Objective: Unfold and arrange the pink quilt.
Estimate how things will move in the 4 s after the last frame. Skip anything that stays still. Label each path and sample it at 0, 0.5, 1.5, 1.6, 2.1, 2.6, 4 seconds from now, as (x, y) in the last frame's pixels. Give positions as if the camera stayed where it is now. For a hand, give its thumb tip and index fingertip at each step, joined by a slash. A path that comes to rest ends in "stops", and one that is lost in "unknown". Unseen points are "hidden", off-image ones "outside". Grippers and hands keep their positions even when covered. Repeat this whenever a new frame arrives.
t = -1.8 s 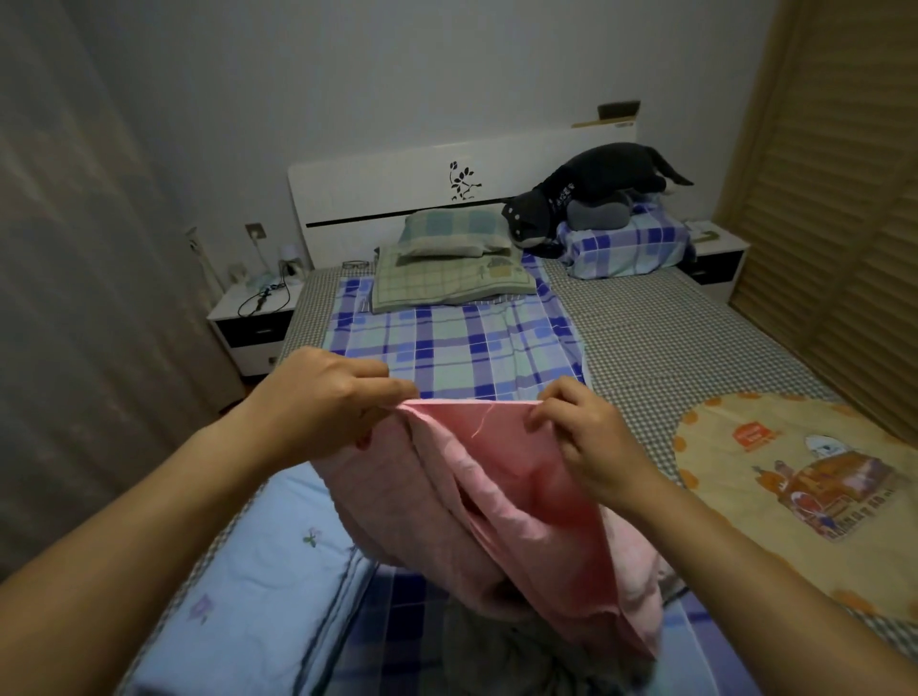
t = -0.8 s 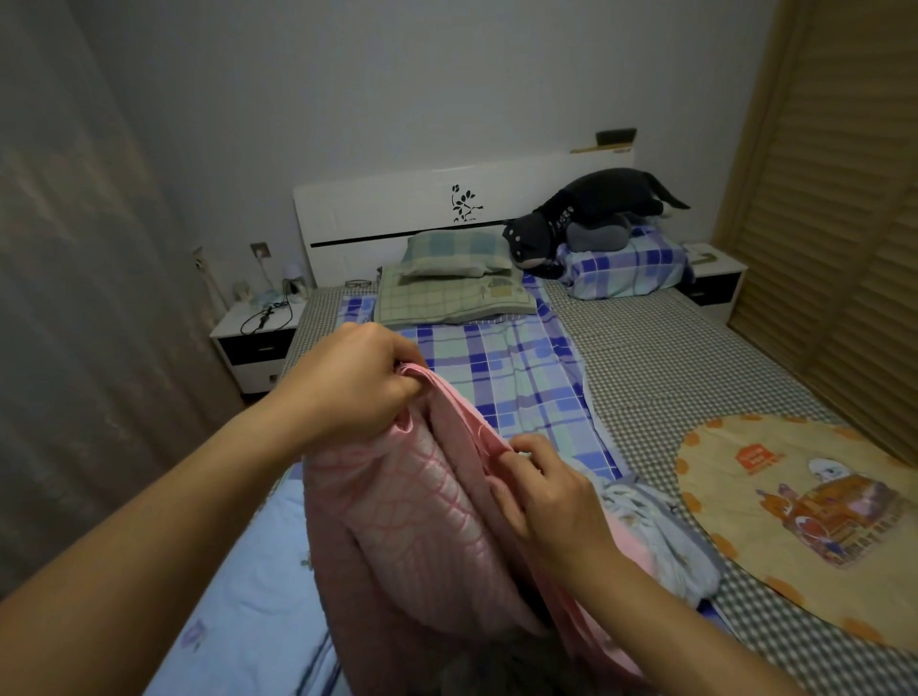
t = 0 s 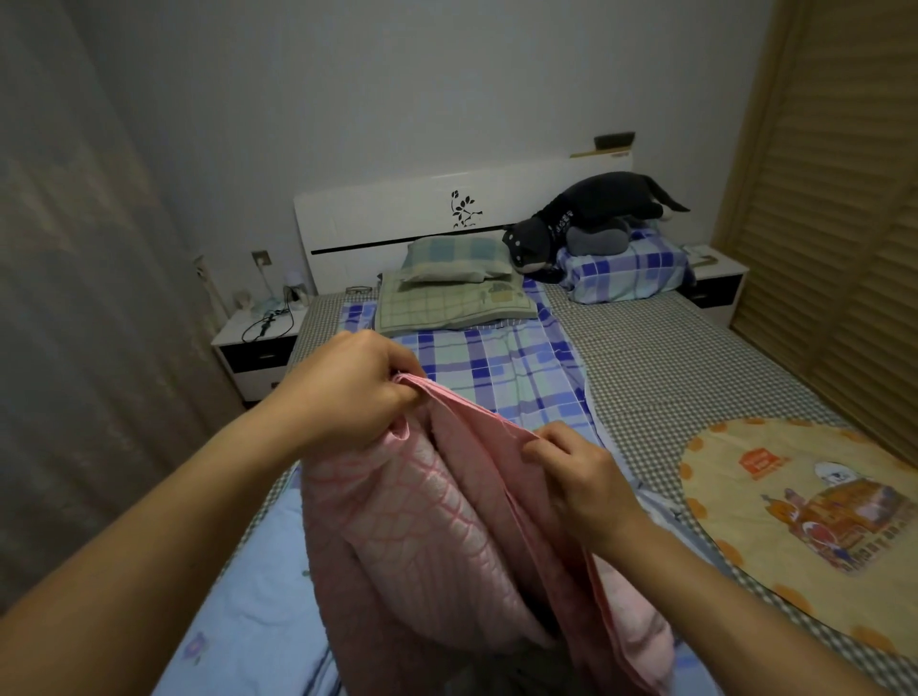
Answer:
pink floral quilt: (459, 545) (460, 547) (454, 530) (453, 523) (452, 532) (492, 601) (470, 531)
left hand: (420, 379)/(429, 395) (412, 378)/(417, 391) (382, 352)/(382, 368) (374, 352)/(368, 374) (392, 415)/(382, 427) (522, 469)/(530, 448) (390, 360)/(383, 393)
right hand: (547, 458)/(527, 449) (525, 461)/(531, 429) (551, 454)/(534, 446) (571, 435)/(552, 426) (598, 411)/(588, 408) (505, 465)/(505, 463) (701, 569)/(703, 576)

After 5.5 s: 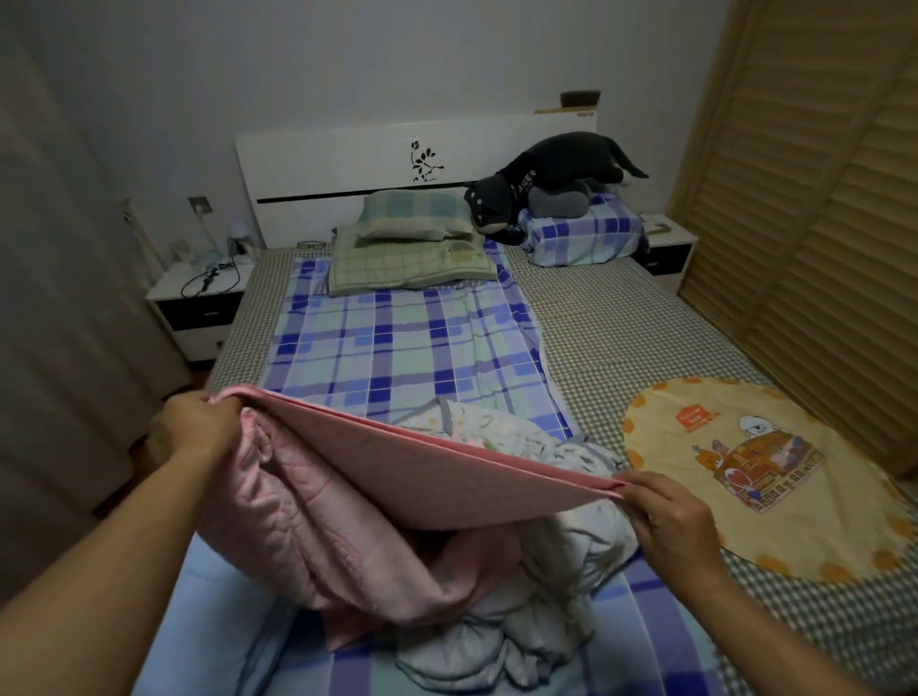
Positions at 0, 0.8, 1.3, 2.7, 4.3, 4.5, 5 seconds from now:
pink floral quilt: (394, 517) (379, 226) (468, 210) (693, 298) (548, 610) (499, 630) (438, 669)
left hand: (240, 393)/(229, 417) (99, 12)/(71, 62) (145, 68)/(125, 109) (435, 362)/(388, 367) outside outside outside
right hand: (619, 494)/(614, 484) outside outside outside (806, 591)/(797, 579) (709, 525)/(687, 533) (516, 624)/(523, 663)

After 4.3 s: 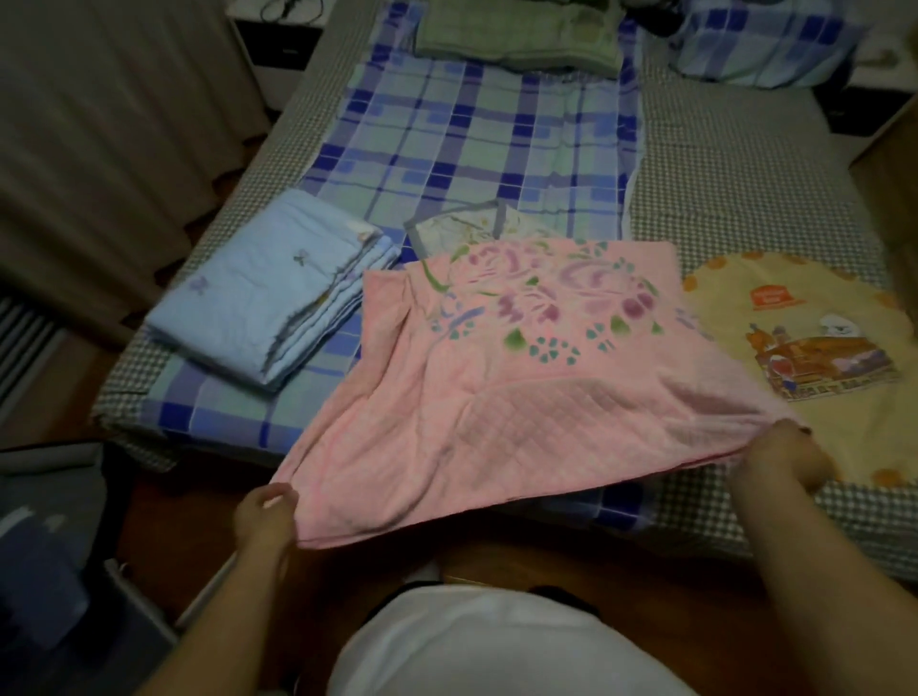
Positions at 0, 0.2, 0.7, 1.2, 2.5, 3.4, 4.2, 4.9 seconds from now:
pink floral quilt: (524, 380) (472, 374) (411, 383) (416, 344) (412, 351) (406, 352) (401, 360) (399, 356)
left hand: (297, 498)/(288, 488) (268, 491)/(264, 498) (309, 529)/(303, 477) (399, 437)/(393, 418) (387, 444)/(387, 430) (395, 440)/(385, 427) (340, 462)/(341, 465) (379, 457)/(373, 441)
right hand: (784, 447)/(782, 438) (718, 343)/(690, 352) (487, 369)/(481, 397) (417, 428)/(421, 436) (402, 432)/(398, 441) (395, 425)/(395, 436) (410, 415)/(411, 424) (384, 442)/(384, 452)

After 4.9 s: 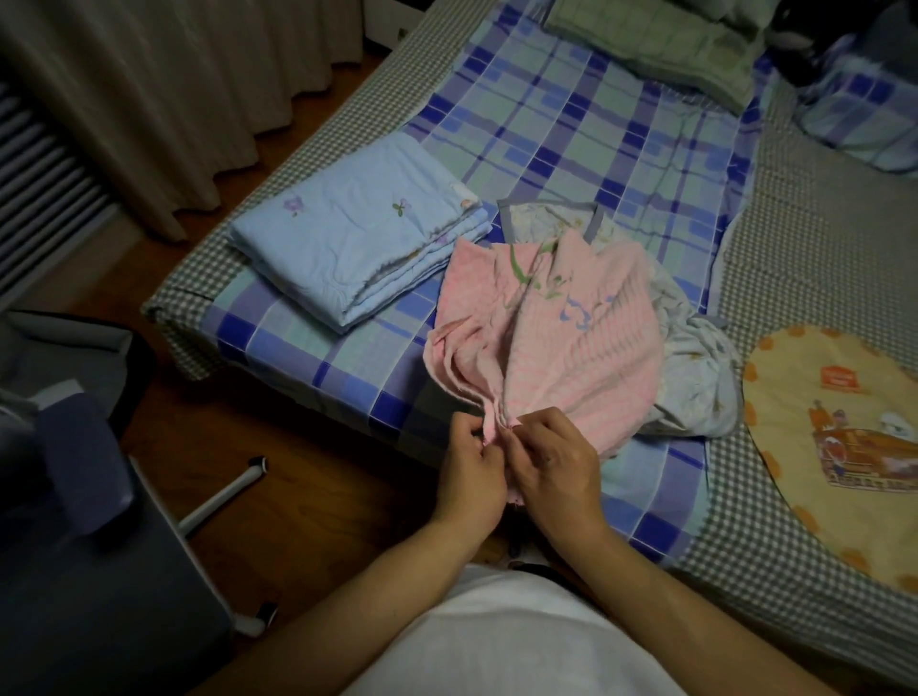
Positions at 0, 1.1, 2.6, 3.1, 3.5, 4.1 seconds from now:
pink floral quilt: (545, 347) (542, 350) (543, 349) (546, 346) (560, 343) (649, 362)
left hand: (493, 441)/(493, 424) (480, 425)/(497, 437) (494, 412)/(501, 419) (490, 444)/(505, 435) (493, 414)/(504, 418) (611, 275)/(621, 277)
right hand: (512, 430)/(509, 440) (512, 428)/(510, 441) (506, 433)/(505, 423) (501, 450)/(495, 437) (509, 447)/(500, 442) (568, 502)/(590, 495)

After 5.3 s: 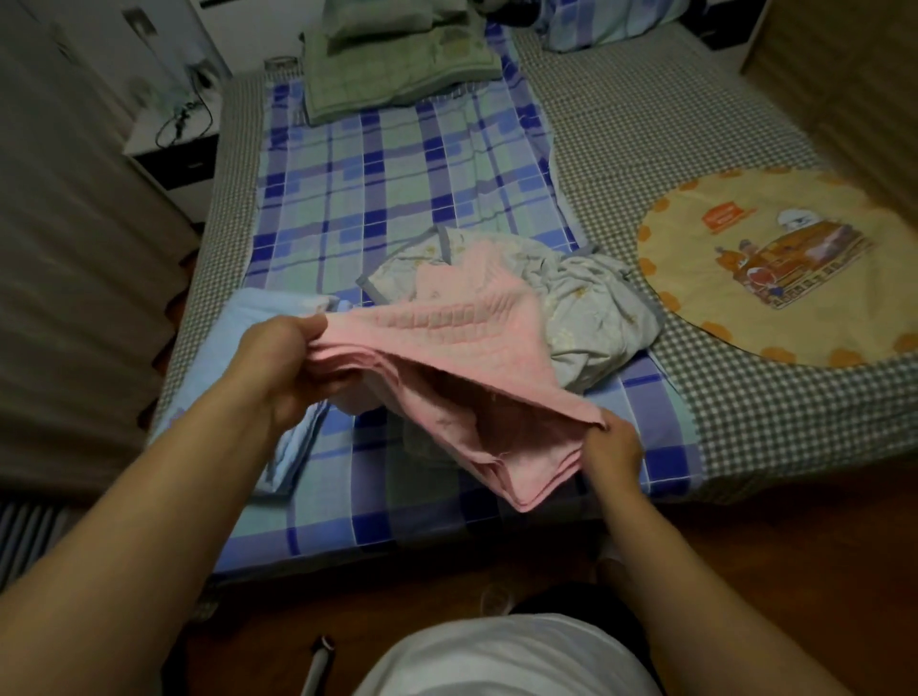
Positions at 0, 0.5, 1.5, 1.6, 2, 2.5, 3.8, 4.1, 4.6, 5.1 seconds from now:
pink floral quilt: (473, 366) (459, 369) (441, 388) (421, 354) outside outside outside (795, 314) (827, 317) outside
left hand: (328, 323)/(339, 329) (321, 389)/(338, 382) (292, 465)/(303, 460) (251, 406)/(267, 399) unknown
right hand: (598, 421)/(584, 415) (583, 432)/(579, 432) (610, 450)/(612, 453) (607, 357)/(594, 363) unknown

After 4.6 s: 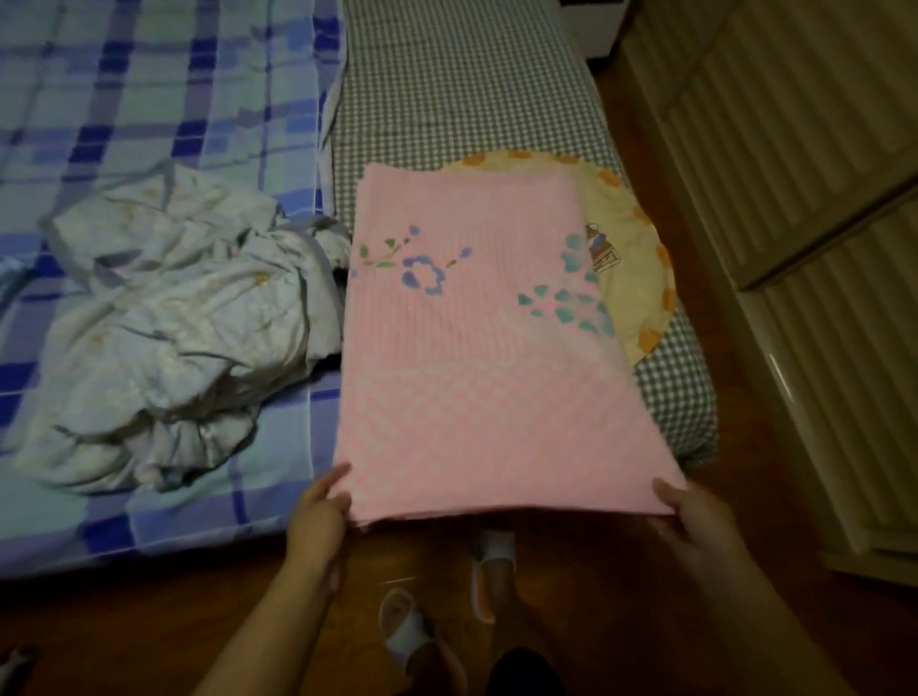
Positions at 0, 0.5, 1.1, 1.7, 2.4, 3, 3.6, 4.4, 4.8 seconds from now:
pink floral quilt: (485, 352) (492, 354) (497, 303) (501, 280) (498, 285) (493, 286) (78, 271) outside outside
left hand: (340, 498)/(353, 463) (312, 422)/(337, 430) (404, 302)/(367, 298) (381, 276)/(358, 255) (425, 211)/(409, 204) (403, 286)/(388, 315) outside outside outside
right hand: (653, 484)/(664, 461) (758, 410)/(748, 381) (578, 269)/(602, 274) (590, 239)/(595, 238) (588, 239)/(598, 246) (574, 272)/(580, 299) (213, 200)/(244, 192) outside outside

